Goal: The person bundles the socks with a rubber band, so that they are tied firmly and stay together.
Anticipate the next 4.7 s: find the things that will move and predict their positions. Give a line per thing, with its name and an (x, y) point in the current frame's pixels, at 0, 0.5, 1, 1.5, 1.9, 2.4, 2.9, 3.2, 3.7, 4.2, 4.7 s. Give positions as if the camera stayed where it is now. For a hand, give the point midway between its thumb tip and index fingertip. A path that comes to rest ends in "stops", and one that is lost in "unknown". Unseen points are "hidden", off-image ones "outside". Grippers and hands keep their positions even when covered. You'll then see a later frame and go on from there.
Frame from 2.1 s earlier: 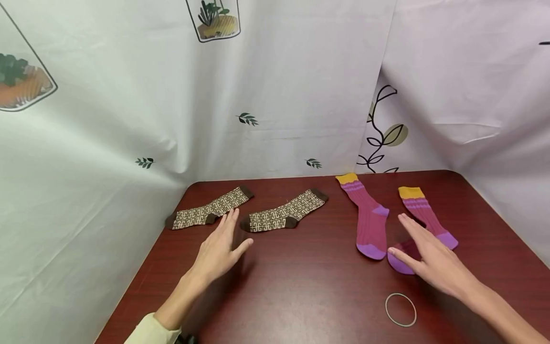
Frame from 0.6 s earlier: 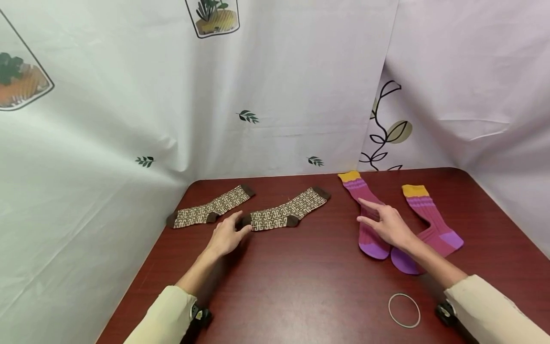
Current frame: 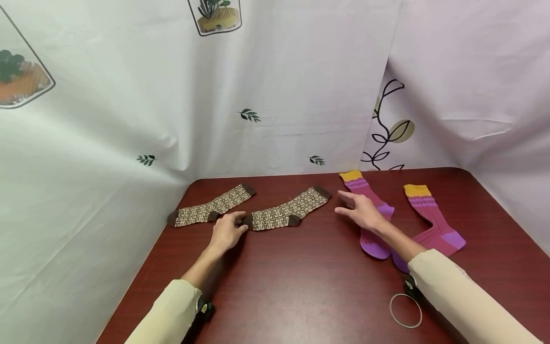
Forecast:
brown patterned sock: (290, 212) (290, 212) (291, 212) (290, 212) (290, 212) (294, 213) (298, 218) (303, 224) (309, 234) (310, 242) (307, 247)
left hand: (241, 221) (243, 222) (243, 221) (243, 220) (243, 218) (247, 213) (251, 214) (254, 217) (258, 226) (256, 235) (252, 240)
right hand: (335, 202) (326, 195) (323, 195) (322, 194) (323, 195) (329, 193) (335, 196) (341, 203) (351, 221) (357, 236) (357, 239)

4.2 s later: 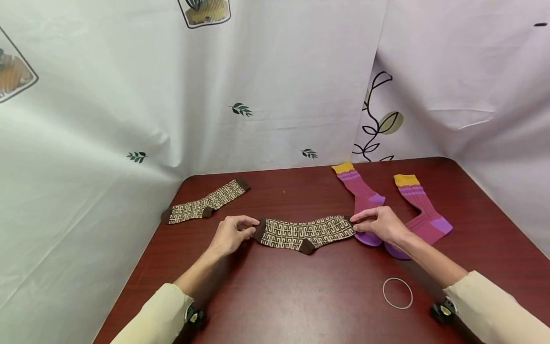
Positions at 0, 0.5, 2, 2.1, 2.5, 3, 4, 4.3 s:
left hand: (251, 229) (248, 235) (245, 234) (245, 234) (246, 235) (243, 236) (221, 215) (212, 213)
right hand: (350, 227) (350, 229) (348, 228) (347, 226) (343, 224) (344, 226) (347, 211) (348, 214)

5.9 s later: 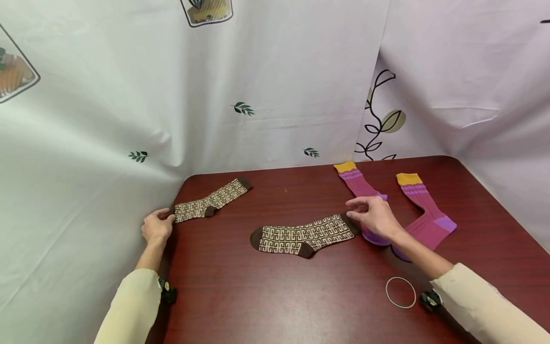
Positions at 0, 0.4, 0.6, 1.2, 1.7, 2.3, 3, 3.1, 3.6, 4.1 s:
brown patterned sock: (209, 204) (219, 203) (225, 203) (249, 206) (269, 209) (272, 209) (272, 210) (273, 210) (277, 205) (285, 201)
left hand: (162, 214) (174, 213) (180, 211) (207, 209) (226, 211) (228, 211) (227, 212) (227, 211) (224, 200) (229, 195)
right hand: (346, 210) (337, 210) (333, 209) (316, 205) (313, 200) (313, 198) (314, 200) (315, 199) (320, 192) (334, 186)

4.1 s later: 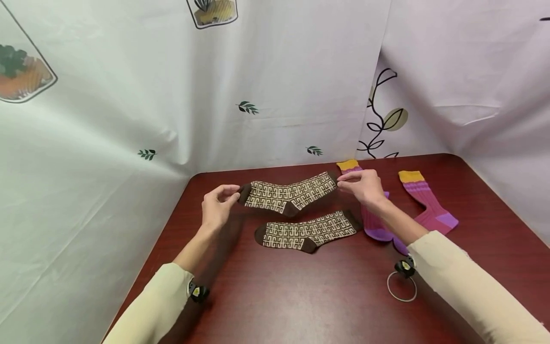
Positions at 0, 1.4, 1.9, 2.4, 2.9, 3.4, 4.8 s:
brown patterned sock: (289, 197) (307, 232) stops
left hand: (234, 192) (250, 223) (251, 226) (253, 229) (256, 229) (254, 229) (259, 229)
right hand: (337, 183) (357, 218) (356, 216) (356, 221) stops

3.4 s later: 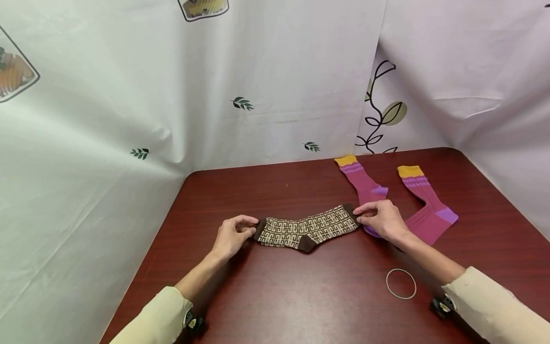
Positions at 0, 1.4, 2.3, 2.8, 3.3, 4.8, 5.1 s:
left hand: (252, 229) (257, 229) (254, 223) (251, 211) (261, 201) (362, 225) (368, 228)
right hand: (355, 218) (354, 218) (360, 206) (373, 195) (383, 190) stops

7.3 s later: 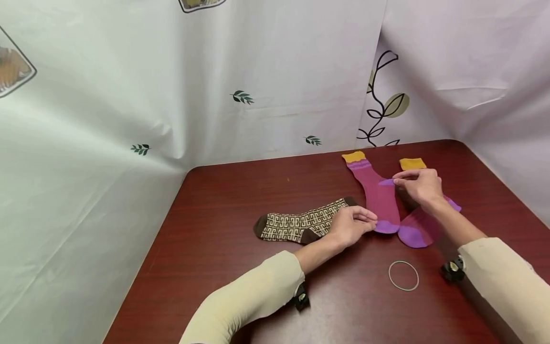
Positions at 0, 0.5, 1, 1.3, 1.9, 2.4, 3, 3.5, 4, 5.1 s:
pink sock with yellow cuff: (378, 188) (383, 189) (378, 196) (373, 200) (361, 206) stops
left hand: (377, 225) (374, 220) (357, 225) (345, 225) (328, 227) (323, 231) stops
right hand: (395, 178) (404, 178) (397, 189) (391, 198) (375, 213) (371, 216) (382, 187) (395, 169) (397, 173) (394, 175)

